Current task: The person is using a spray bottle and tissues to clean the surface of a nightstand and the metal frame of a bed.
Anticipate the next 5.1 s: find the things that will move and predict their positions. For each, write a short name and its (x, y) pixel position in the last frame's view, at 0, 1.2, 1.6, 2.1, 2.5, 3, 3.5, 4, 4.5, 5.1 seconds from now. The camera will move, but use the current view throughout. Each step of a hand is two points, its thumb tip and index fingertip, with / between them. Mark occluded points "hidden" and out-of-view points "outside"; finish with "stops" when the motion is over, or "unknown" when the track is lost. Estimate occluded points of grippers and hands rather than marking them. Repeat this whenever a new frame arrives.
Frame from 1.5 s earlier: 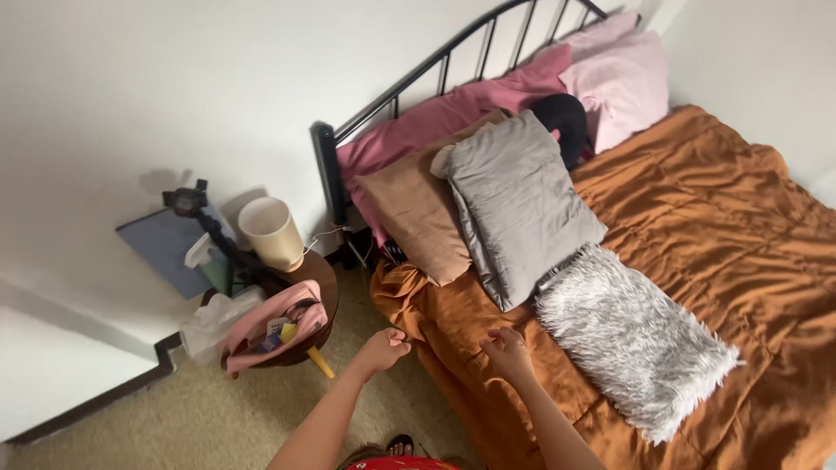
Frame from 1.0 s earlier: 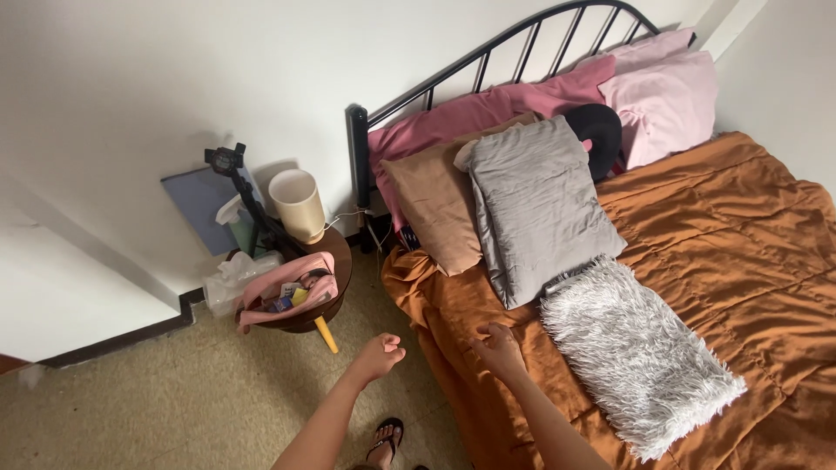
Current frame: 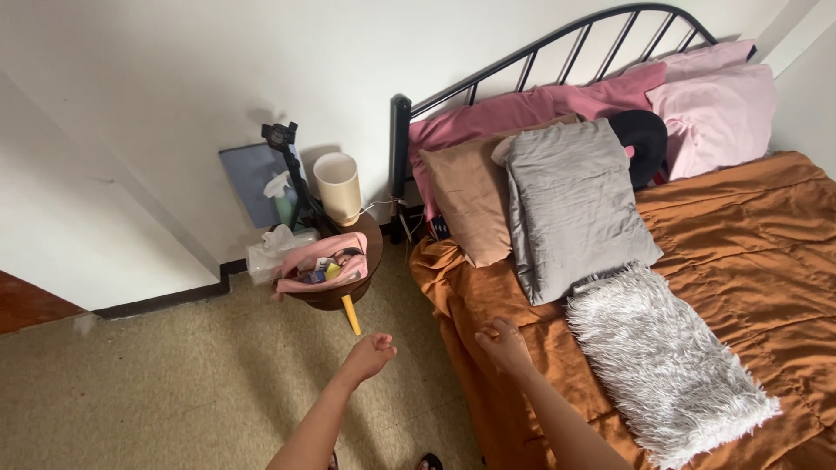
pink cosmetic bag: (321, 266) (321, 266) (321, 266) (321, 266) (323, 194) (316, 164) stops
green spray bottle with white nozzle: (283, 201) (283, 201) (283, 201) (283, 201) (283, 201) (283, 201) (283, 201) (288, 123) (293, 116) (302, 116)
white tissue sheet: (277, 239) (277, 239) (277, 239) (277, 239) (277, 239) (277, 239) (290, 167) (277, 124) (255, 70) (261, 75)
left hand: (395, 350)/(388, 339) (285, 315)/(285, 308) (297, 309)/(294, 301) (303, 242)/(300, 238) (301, 219)/(300, 217) (300, 212)/(305, 210) (306, 208)/(302, 205) (300, 170)/(300, 173) (283, 128)/(285, 129) (280, 131)/(281, 134)
right hand: (478, 335)/(484, 324) (375, 297)/(387, 286) (369, 281)/(377, 270) (358, 231)/(360, 219) (337, 210)/(337, 200) (303, 180)/(303, 170) (300, 173)/(302, 162) (303, 163)/(308, 159) (309, 162)/(305, 155) (320, 161)/(311, 148)

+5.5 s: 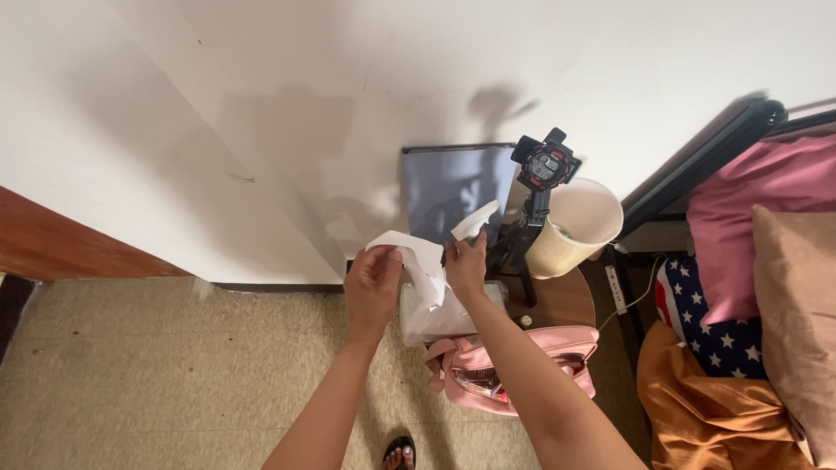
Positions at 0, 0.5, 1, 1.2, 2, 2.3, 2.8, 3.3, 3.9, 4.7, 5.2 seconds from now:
pink cosmetic bag: (509, 371) (509, 371) (509, 371) (509, 371) (509, 371) (509, 371) (465, 394) (467, 387) (454, 405) outside outside
green spray bottle with white nozzle: (472, 232) (440, 232) (441, 302) (447, 327) (549, 428) (566, 442) (562, 423) (557, 400) (552, 393) (545, 426) (568, 423)
white tissue sheet: (418, 260) (392, 262) (403, 295) (417, 308) (515, 391) (474, 431) (394, 407) (391, 396) (383, 418) outside outside
left hand: (397, 255)/(394, 249) (377, 262)/(339, 251) (390, 300)/(376, 279) (419, 329)/(430, 321) (502, 386)/(495, 382) (460, 392)/(447, 390) (487, 434)/(462, 373) (461, 414)/(448, 355) (448, 406)/(438, 389) (424, 468)/(425, 445) outside/(421, 458)
right hand: (449, 244)/(452, 239) (440, 247)/(431, 235) (444, 347)/(439, 340) (450, 385)/(456, 379) (557, 447)/(581, 418) (560, 440)/(576, 409) (543, 400)/(548, 378) (535, 381)/(534, 360) (528, 380)/(529, 363) (519, 428)/(514, 394) (546, 411)/(551, 392)

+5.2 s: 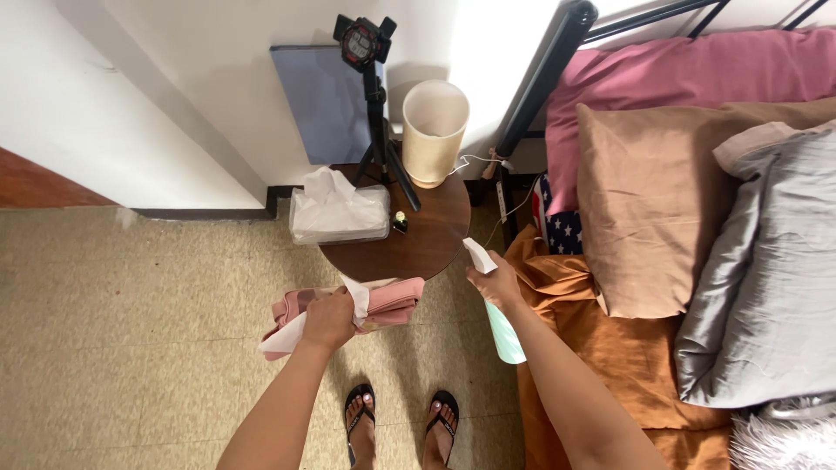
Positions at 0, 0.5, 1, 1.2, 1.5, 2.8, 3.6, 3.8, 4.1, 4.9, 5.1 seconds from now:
pink cosmetic bag: (355, 307) (369, 294) (384, 304) (408, 283) (442, 248) (627, 183) (733, 106) (735, 106) (728, 118) (716, 128) (736, 117)
green spray bottle with white nozzle: (496, 309) (484, 315) (488, 321) (494, 331) (496, 358) (579, 371) (668, 251) (678, 233) (681, 222) (675, 208) (663, 204)
white tissue sheet: (290, 333) (302, 332) (310, 344) (332, 330) (414, 262) (509, 209) (628, 154) (648, 150) (665, 149) (645, 173) (624, 171)
left hand: (350, 320)/(350, 302) (376, 321)/(362, 293) (382, 327)/(368, 309) (396, 311)/(387, 296) (422, 276)/(414, 265) (525, 227)/(506, 213) (636, 173)/(631, 156) (656, 169)/(651, 153) (668, 167)/(667, 156) (663, 169)/(647, 149) (661, 151)/(627, 153)
right hand: (467, 271)/(475, 259) (448, 279)/(452, 269) (471, 300)/(479, 281) (480, 319)/(494, 297) (487, 350)/(495, 320) (572, 360)/(574, 338) (675, 227)/(693, 211) (688, 207)/(706, 195) (691, 198)/(707, 188) (680, 181)/(683, 181) (668, 177)/(682, 170)

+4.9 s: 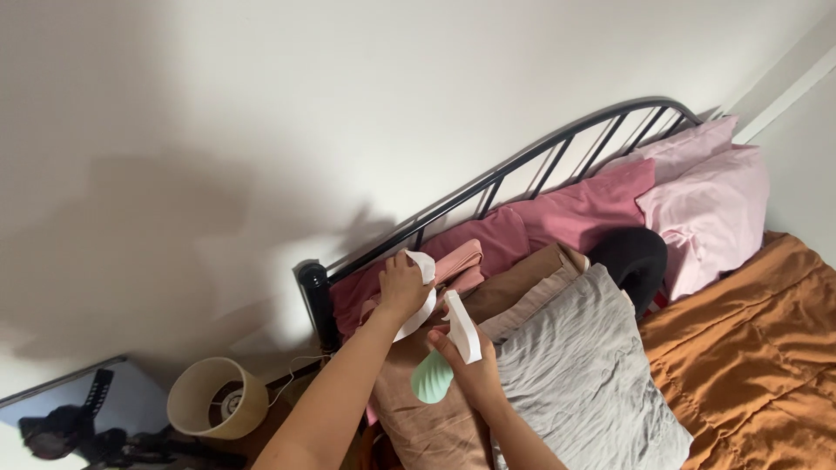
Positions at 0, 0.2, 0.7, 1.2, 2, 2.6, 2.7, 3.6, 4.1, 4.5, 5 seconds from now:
green spray bottle with white nozzle: (441, 359) (427, 379) (370, 432) outside outside outside outside outside outside outside outside
white tissue sheet: (421, 290) (394, 317) (332, 370) (232, 331) (136, 414) (121, 437) (147, 431) outside outside (285, 438) outside
left hand: (432, 281)/(413, 265) (414, 290)/(391, 294) (352, 323)/(333, 327) (246, 348)/(227, 333) outside/(110, 446) outside outside outside outside outside outside
right hand: (432, 335)/(440, 320) (419, 340)/(432, 317) (366, 358)/(372, 323) (256, 404)/(273, 368) (126, 466)/(172, 403) outside/(134, 451) outside/(145, 443) outside (301, 440)/(298, 423) (303, 437)/(295, 434) outside

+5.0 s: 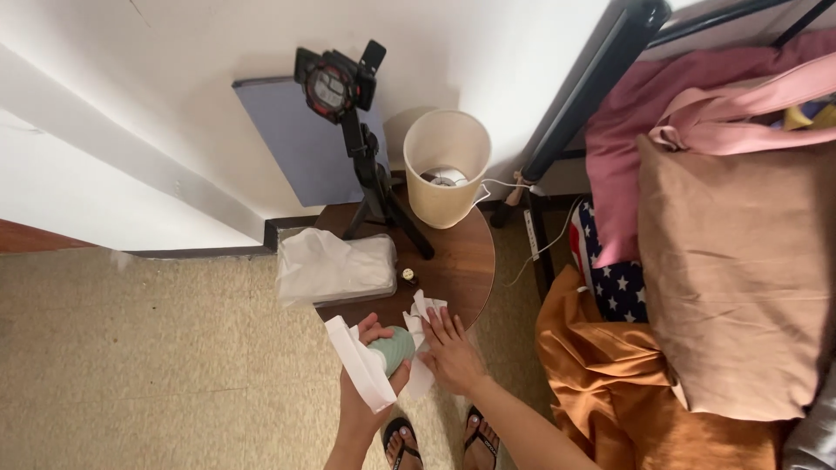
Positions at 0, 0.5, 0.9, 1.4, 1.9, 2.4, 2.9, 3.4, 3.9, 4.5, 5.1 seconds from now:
green spray bottle with white nozzle: (379, 355) (385, 347) (400, 321) (445, 265) (471, 248) (454, 269) (501, 183) stops
white tissue sheet: (422, 320) (464, 243) (437, 285) (474, 270) (422, 321) (459, 358) (500, 361) (498, 343) (468, 276) stops
plastic pack of tissues: (337, 269) (337, 269) (337, 269) (337, 269) (337, 269) (337, 269) (337, 269) (337, 269) (337, 269) (380, 217) (397, 212)
left hand: (407, 365)/(390, 334) (409, 358)/(394, 333) (424, 336)/(407, 309) (465, 283)/(443, 256) (484, 261)/(463, 241) (457, 291)/(426, 261) (449, 409)/(443, 388) (397, 361)/(393, 344) (342, 288)/(349, 273) (381, 248)/(389, 211) (387, 222)/(391, 221)
right hand: (421, 355)/(426, 318) (469, 257)/(468, 227) (432, 303)/(433, 272) (468, 286)/(470, 256) (450, 357)/(428, 347) (473, 369)/(446, 346) (515, 371)/(493, 351) (510, 351)/(490, 328) (470, 285)/(466, 260) (472, 287)/(468, 268) (450, 280)/(475, 265)

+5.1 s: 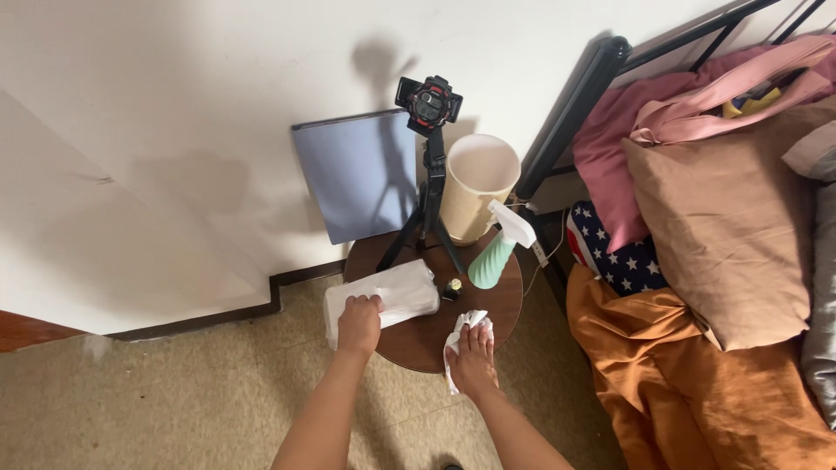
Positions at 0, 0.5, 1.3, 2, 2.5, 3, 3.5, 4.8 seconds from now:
white tissue sheet: (466, 339) (401, 308) (373, 283) (400, 277) (410, 343) (469, 325) (477, 330) (422, 343)
plastic pack of tissues: (383, 299) (297, 281) (284, 280) (307, 277) (344, 291) (380, 289) (388, 287) (388, 287)
left hand: (374, 311)/(377, 309) (302, 310)/(301, 305) (293, 317)/(292, 308) (310, 317)/(311, 308) (339, 321)/(342, 315) (383, 329)/(364, 293) (444, 300)/(461, 285) (423, 289)/(434, 280)
right hand: (449, 348)/(468, 325) (384, 321)/(400, 293) (357, 303)/(361, 277) (388, 292)/(401, 266) (414, 371)/(399, 339) (469, 346)/(466, 321) (468, 363)/(471, 336) (421, 383)/(409, 351)

